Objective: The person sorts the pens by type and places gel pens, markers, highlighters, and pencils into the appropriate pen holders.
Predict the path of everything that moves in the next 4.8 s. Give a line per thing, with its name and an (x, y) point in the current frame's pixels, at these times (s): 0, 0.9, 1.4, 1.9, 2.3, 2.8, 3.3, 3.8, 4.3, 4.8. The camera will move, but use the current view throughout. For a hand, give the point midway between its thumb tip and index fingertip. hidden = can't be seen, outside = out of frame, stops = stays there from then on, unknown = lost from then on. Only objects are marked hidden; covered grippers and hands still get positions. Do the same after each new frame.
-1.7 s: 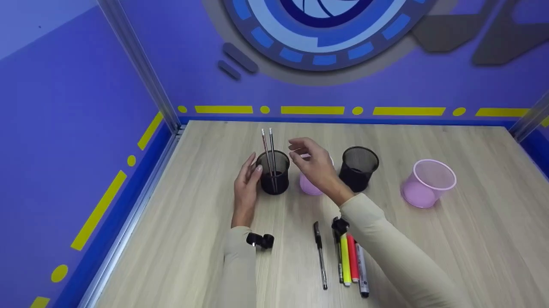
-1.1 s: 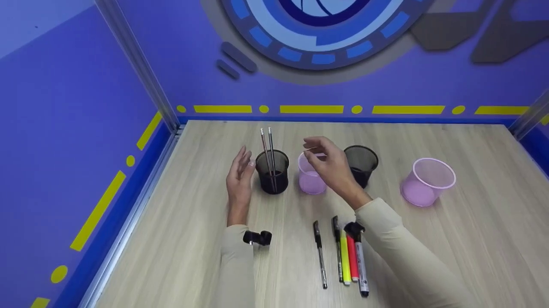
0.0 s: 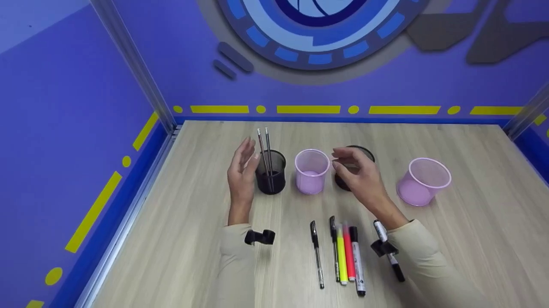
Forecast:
left hand: (256, 150) (282, 152) (292, 154) (299, 156) (302, 160) (296, 159) (304, 164) stops
right hand: (336, 162) (352, 171) (358, 176) (361, 180) (362, 181) (363, 184) (363, 189) (364, 194) (359, 201) (341, 211)

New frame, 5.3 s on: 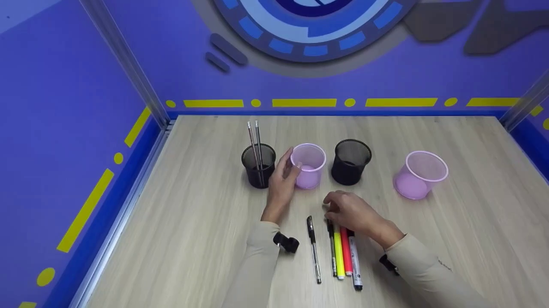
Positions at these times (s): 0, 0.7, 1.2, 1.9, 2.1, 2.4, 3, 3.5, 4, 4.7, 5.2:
black gel pen: (332, 244) (331, 243) (334, 241) (333, 213) (330, 202) (331, 193) (331, 194) (330, 189) (329, 170) (326, 151) (326, 141)
right hand: (329, 212) (325, 213) (325, 211) (331, 187) (334, 182) (334, 182) (334, 192) (336, 180) (335, 164) (334, 143) (333, 132)

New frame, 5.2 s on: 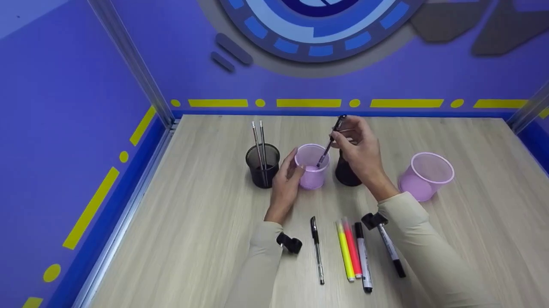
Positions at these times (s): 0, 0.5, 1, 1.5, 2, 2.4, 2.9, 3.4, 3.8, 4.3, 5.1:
black gel pen: (330, 142) (326, 146) (318, 157) (315, 163) (313, 165) (320, 167) (312, 160) stops
right hand: (338, 133) (331, 137) (322, 148) (320, 152) (319, 151) (325, 144) (329, 148) (334, 161) (335, 173) (331, 191) (325, 211)

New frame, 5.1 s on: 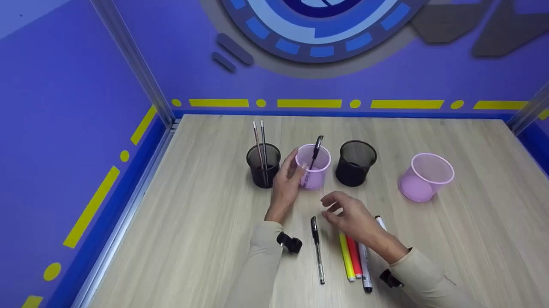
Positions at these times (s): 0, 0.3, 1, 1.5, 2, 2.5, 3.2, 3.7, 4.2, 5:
black gel pen: (318, 250) (318, 250) (318, 250) (319, 249) (321, 248) (326, 246) (328, 240) (325, 228) (325, 210) (326, 206)
right hand: (325, 211) (323, 217) (316, 227) (318, 226) (319, 225) (321, 226) (322, 222) (322, 211) (327, 198) (329, 201)

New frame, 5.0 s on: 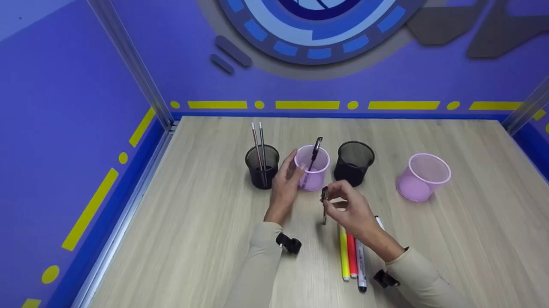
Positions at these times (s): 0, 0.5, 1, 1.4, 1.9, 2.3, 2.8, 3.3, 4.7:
black gel pen: (324, 206) (324, 204) (326, 189) (327, 174) (326, 157) (326, 147) (323, 143) (320, 146) (314, 162)
right hand: (328, 202) (328, 199) (330, 184) (332, 169) (333, 152) (333, 140) (329, 136) (324, 139) (318, 158)

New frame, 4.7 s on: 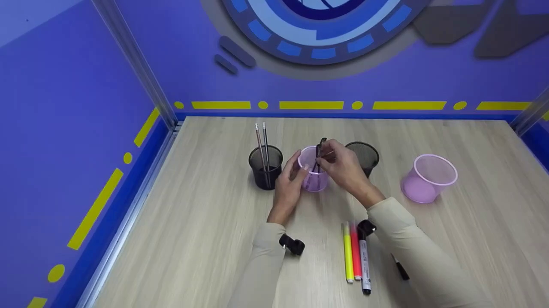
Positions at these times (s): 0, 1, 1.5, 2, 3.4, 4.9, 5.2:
right hand: (322, 159) (320, 159) (320, 159) (323, 154) (378, 146) (439, 154) (450, 156)

